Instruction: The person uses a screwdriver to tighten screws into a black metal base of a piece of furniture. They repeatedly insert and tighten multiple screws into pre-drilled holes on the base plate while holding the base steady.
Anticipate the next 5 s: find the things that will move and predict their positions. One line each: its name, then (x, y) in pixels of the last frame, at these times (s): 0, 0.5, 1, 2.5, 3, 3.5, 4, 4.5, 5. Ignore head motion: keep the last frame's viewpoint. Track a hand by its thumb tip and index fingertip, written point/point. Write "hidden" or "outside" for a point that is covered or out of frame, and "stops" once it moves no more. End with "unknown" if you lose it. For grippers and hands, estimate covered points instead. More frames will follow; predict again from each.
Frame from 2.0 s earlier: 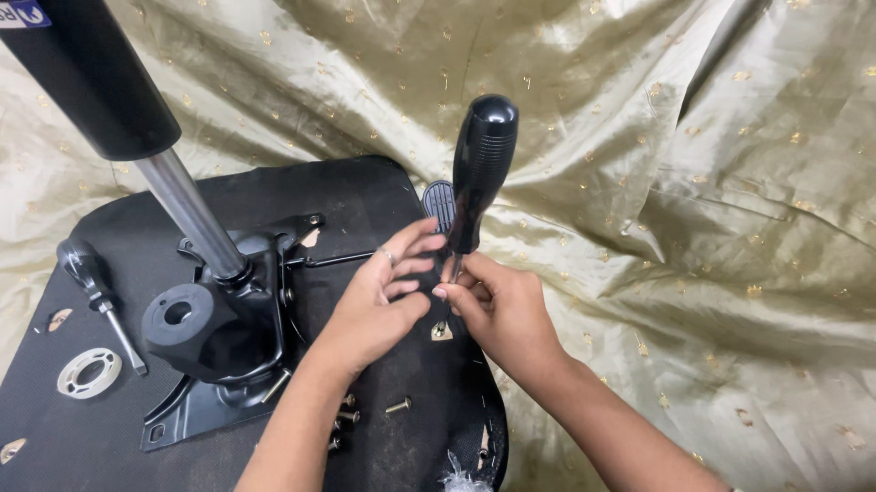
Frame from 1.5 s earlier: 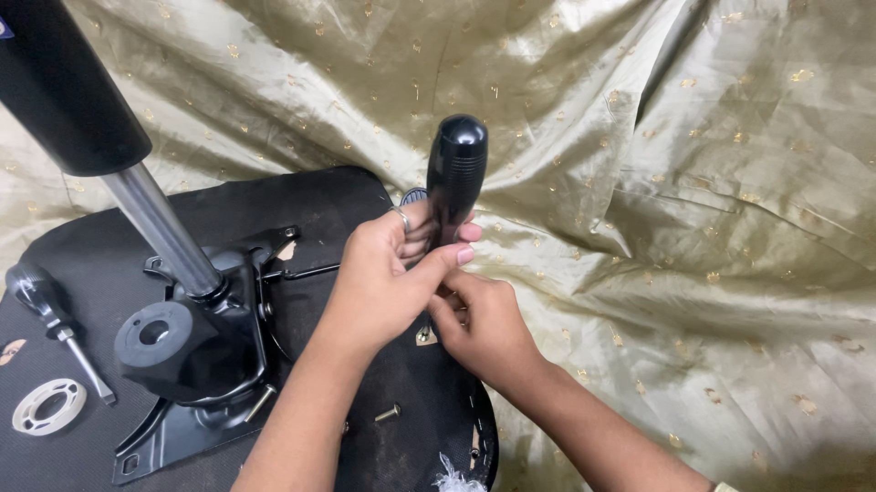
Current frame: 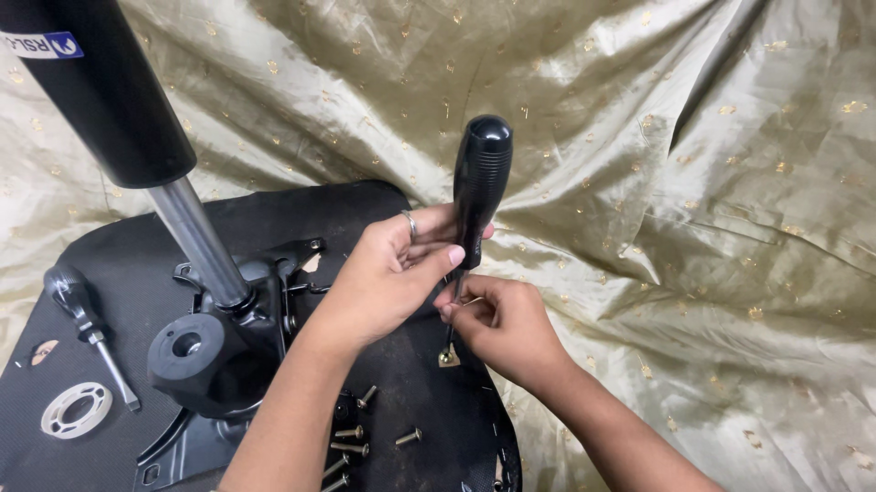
large black-handled screwdriver: (472, 232) (455, 232) (455, 231) (452, 231) (455, 232) (452, 226) (447, 231) (441, 228) (445, 240)
brass-coloured screw: (446, 357) (445, 357) (439, 356) (438, 344) stops
left hand: (460, 256)/(483, 217) (477, 275)/(473, 217) (440, 281)/(451, 224) (459, 290)/(458, 261) (458, 285)/(445, 261) (445, 285)/(446, 270) (451, 286)/(449, 259) (450, 282)/(436, 270) (451, 291)/(460, 273)
right hand: (451, 313)/(447, 309) (450, 311)/(453, 293) (439, 313)/(446, 281) (444, 309)/(443, 289) (438, 316)/(439, 292) (444, 299)/(439, 289) (444, 298)/(444, 285) (436, 308)/(441, 284) (446, 300)/(449, 287)

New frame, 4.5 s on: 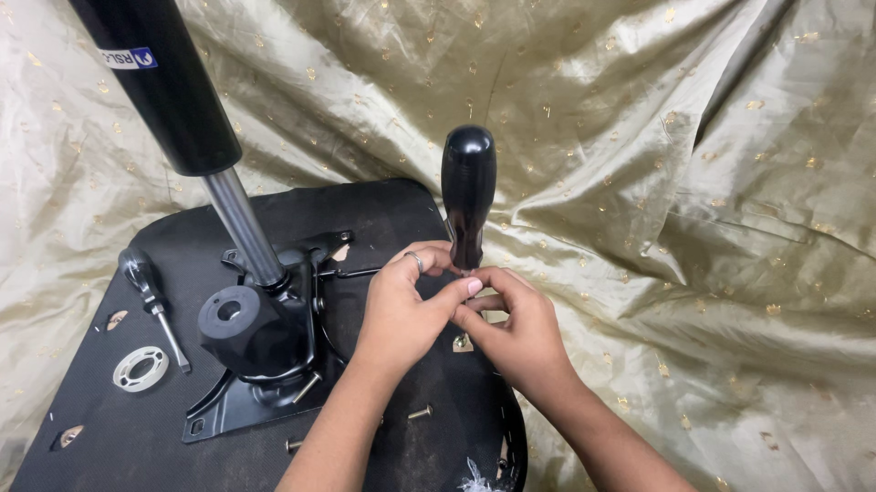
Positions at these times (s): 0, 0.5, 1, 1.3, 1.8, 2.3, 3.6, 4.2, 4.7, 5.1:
large black-handled screwdriver: (467, 232) (470, 244) (447, 247) (441, 244) (459, 250) (462, 231) (454, 234) (446, 241) (485, 234) (485, 236)
brass-coloured screw: (461, 342) (463, 347) (462, 356) (460, 353) (459, 356) (461, 354) (461, 355) (468, 363) stops
left hand: (473, 285)/(460, 273) (474, 294)/(483, 277) (470, 302)/(443, 295) (463, 296)/(474, 284) (480, 305)/(456, 303) (465, 287)/(464, 277) (482, 293)/(462, 281) (481, 281)/(465, 253) (483, 295)/(494, 240) (487, 286)/(474, 258)
right hand: (459, 311)/(465, 288) (469, 303)/(474, 291) (454, 320)/(455, 297) (454, 312)/(452, 287) (448, 321)/(458, 311) (457, 314)/(451, 302) (467, 304)/(460, 299) (448, 326)/(457, 289) (478, 310)/(473, 303) (459, 324)/(466, 295)

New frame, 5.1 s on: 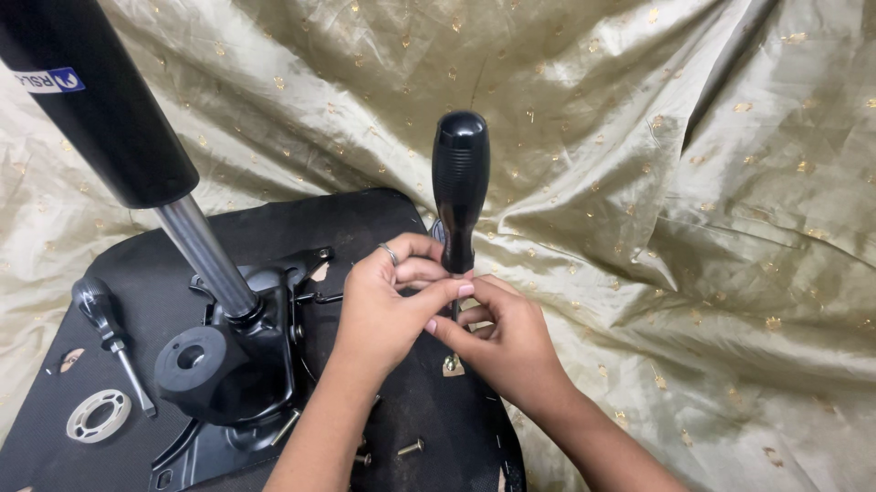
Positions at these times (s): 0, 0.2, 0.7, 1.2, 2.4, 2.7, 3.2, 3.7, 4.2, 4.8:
large black-handled screwdriver: (458, 235) (476, 246) (467, 228) (465, 235) (466, 236) (465, 238) (449, 226) (465, 233) (467, 228) (480, 241)
left hand: (463, 285)/(449, 258) (479, 297)/(454, 272) (460, 278)/(455, 245) (461, 290)/(456, 262) (470, 295)/(456, 263) (478, 296)/(461, 264) (455, 283)/(464, 278) (469, 293)/(456, 288) (459, 286)/(467, 277) (476, 297)/(471, 275)
right hand: (438, 324)/(444, 296) (452, 318)/(459, 310) (457, 312)/(452, 306) (442, 325)/(447, 298) (442, 329)/(451, 305) (442, 329)/(448, 307) (445, 321)/(444, 314) (444, 329)/(447, 307) (457, 325)/(452, 312) (454, 321)/(457, 301)

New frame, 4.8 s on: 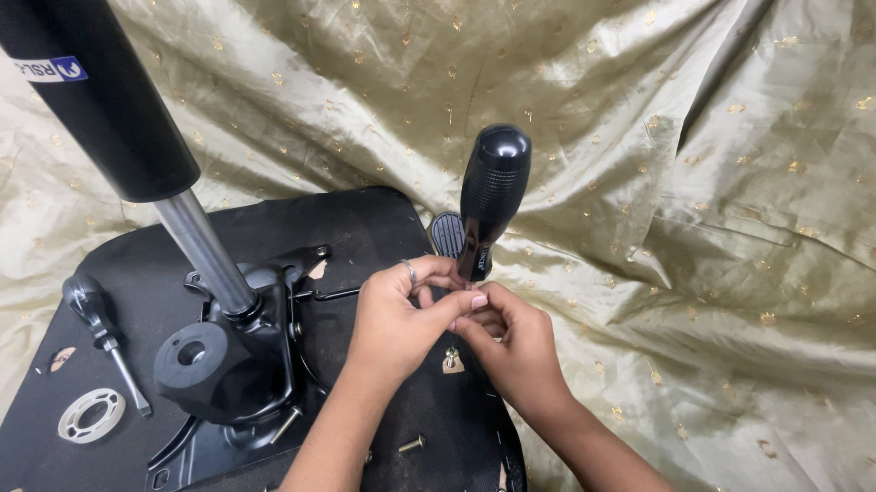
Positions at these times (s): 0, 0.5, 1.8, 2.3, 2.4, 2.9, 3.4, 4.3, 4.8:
large black-handled screwdriver: (479, 239) (483, 238) (590, 222) (587, 229) (584, 229) (557, 218) (562, 166) (454, 152) (463, 152)
brass-coloured screw: (452, 357) (448, 359) (455, 350) (422, 318) (414, 323) (407, 375) (399, 431) stops
left hand: (475, 296)/(469, 274) (461, 293)/(458, 274) (445, 347)/(455, 332) (420, 328)/(421, 317) (417, 337)/(414, 324) (403, 372)/(396, 362) (402, 289)/(408, 281) (421, 284)/(426, 278) (418, 287)/(425, 279)
right hand: (451, 320)/(455, 300) (453, 324)/(447, 318) (518, 283)/(502, 288) (515, 287)/(504, 284) (514, 288)/(502, 282) (498, 281)/(498, 262) (490, 226)/(495, 215) (437, 221)/(438, 210) (439, 221)/(439, 214)

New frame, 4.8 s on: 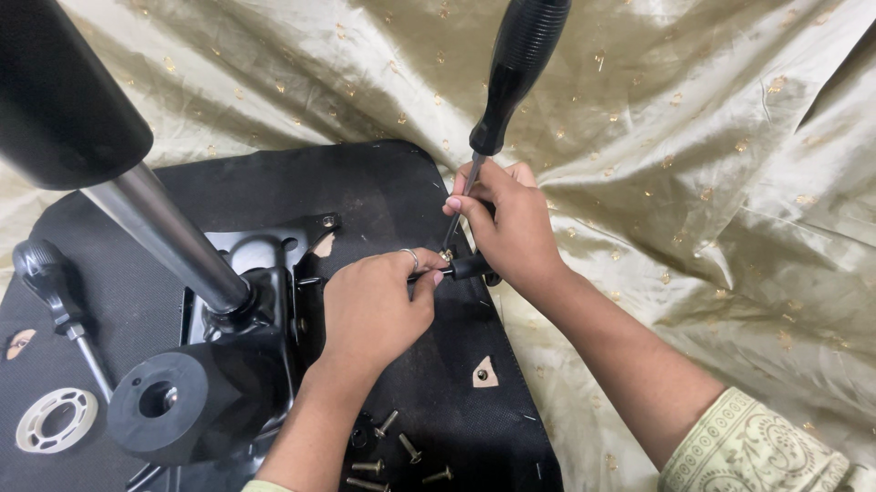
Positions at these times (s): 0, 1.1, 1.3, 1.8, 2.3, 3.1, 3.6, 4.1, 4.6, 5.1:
large black-handled screwdriver: (494, 120) (482, 116) (480, 108) (495, 111) (486, 120) (483, 124) (475, 125) (463, 127) stops
left hand: (432, 275)/(440, 265) (437, 254)/(419, 198) (464, 162)/(422, 74) (495, 149)/(481, 108) (501, 167)/(482, 114) (501, 168)/(485, 117) (477, 174)/(465, 127) (476, 181)/(452, 141) (461, 172)/(446, 132) (462, 178)/(461, 136)
right hand: (460, 200)/(460, 191) (449, 205)/(457, 195) (456, 203)/(464, 185) (462, 195)/(471, 174) (468, 186)/(486, 188) (466, 189)/(466, 176) (458, 194)/(462, 191) (457, 204)/(462, 194) (445, 206)/(448, 200) (450, 198)/(449, 190)

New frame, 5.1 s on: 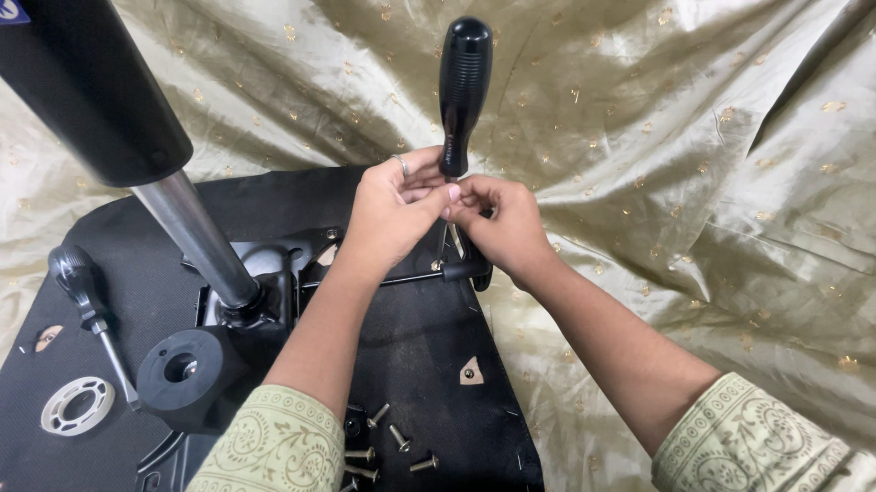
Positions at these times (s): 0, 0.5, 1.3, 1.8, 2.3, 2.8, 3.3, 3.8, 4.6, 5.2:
large black-handled screwdriver: (456, 139) (450, 138) (455, 141) (438, 140) (442, 138) (445, 140) (438, 140) (459, 134) (442, 137) (462, 142)
left hand: (455, 189)/(455, 152) (449, 191)/(450, 170) (459, 190)/(458, 161) (453, 199)/(455, 169) (451, 192)/(441, 173) (456, 194)/(459, 170) (457, 193)/(437, 183) (450, 187)/(453, 176) (457, 195)/(450, 165) (457, 195)/(441, 175)
right hand: (444, 208)/(444, 200) (434, 220)/(436, 190) (443, 214)/(441, 195) (444, 204)/(443, 205) (430, 225)/(439, 199) (440, 214)/(441, 207) (434, 216)/(436, 198) (444, 211)/(443, 219) (444, 217)/(444, 217) (442, 215)/(442, 204)

